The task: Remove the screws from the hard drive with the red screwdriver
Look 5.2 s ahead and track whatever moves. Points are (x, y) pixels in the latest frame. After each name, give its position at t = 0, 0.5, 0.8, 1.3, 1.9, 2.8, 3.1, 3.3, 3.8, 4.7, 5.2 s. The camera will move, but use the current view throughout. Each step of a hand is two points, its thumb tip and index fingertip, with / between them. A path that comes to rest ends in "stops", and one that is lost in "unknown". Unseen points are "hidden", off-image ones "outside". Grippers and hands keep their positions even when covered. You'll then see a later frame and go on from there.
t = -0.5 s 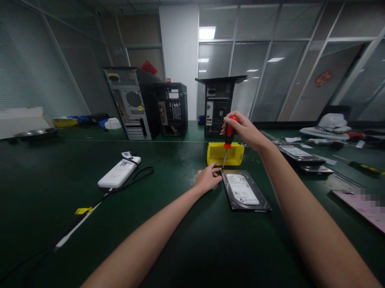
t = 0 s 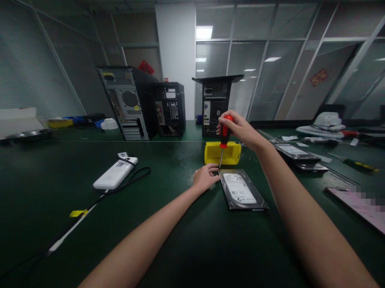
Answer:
left hand: (221, 177)/(219, 167) (217, 176)/(219, 169) (215, 175)/(219, 169) (216, 174)/(218, 170) (216, 173)/(218, 169) (216, 174)/(219, 169) (216, 174)/(219, 170) (216, 174)/(219, 170) (217, 171)/(218, 169) stops
right hand: (221, 119)/(221, 120) (222, 116)/(217, 119) (221, 116)/(219, 120) (223, 117)/(222, 120) (225, 116)/(227, 120) (223, 115)/(219, 118) (224, 117)/(227, 118) (223, 118)/(227, 118) (223, 120)/(230, 114) (230, 114)/(230, 118) unknown

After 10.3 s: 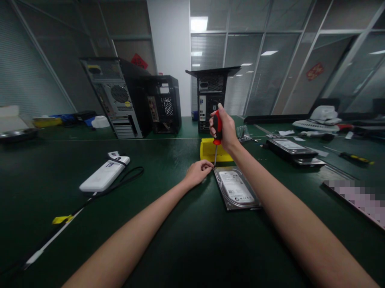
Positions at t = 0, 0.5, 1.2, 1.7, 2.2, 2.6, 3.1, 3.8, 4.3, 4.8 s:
right hand: (223, 106)/(213, 115) (223, 106)/(213, 115) (224, 106)/(214, 113) (214, 110)/(216, 114) (217, 108)/(212, 114) (212, 112)/(217, 115) (217, 107)/(213, 115) (213, 108)/(209, 115) (212, 112)/(210, 113) (217, 108)/(210, 114)

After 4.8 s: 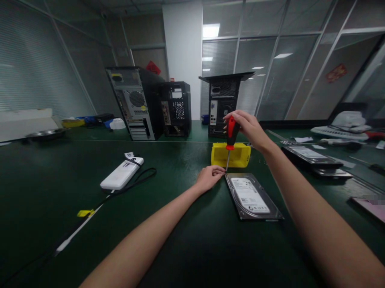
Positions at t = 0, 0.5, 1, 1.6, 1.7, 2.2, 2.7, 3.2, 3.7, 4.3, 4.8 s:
right hand: (233, 115)/(225, 120) (231, 117)/(227, 121) (234, 114)/(227, 120) (230, 119)/(231, 123) (230, 118)/(229, 121) (232, 115)/(229, 120) (229, 117)/(228, 118) (229, 119)/(228, 119) (236, 116)/(230, 120) (230, 119)/(225, 119) (224, 124)/(222, 119)

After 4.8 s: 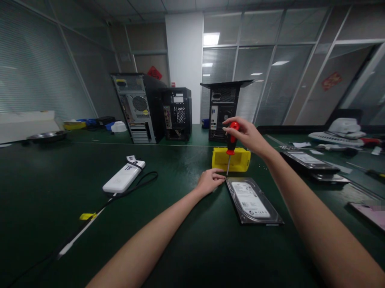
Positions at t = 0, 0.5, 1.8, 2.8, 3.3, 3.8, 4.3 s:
right hand: (226, 130)/(223, 125) (236, 121)/(226, 125) (236, 121)/(232, 123) (237, 121)/(235, 121) (235, 120)/(233, 125) (241, 119)/(236, 128) (244, 119)/(234, 126)

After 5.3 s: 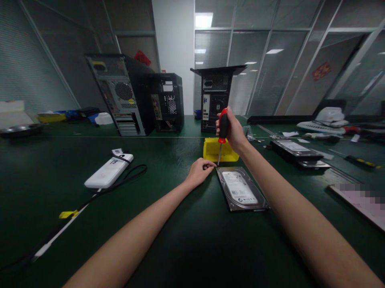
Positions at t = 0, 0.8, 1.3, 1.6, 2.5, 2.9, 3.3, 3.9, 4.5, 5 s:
right hand: (230, 106)/(220, 117) (226, 109)/(223, 114) (220, 113)/(218, 114) (219, 114)/(221, 115) (220, 113)/(222, 116) (223, 110)/(220, 114) (218, 113)/(220, 116) (220, 107)/(217, 114) stops

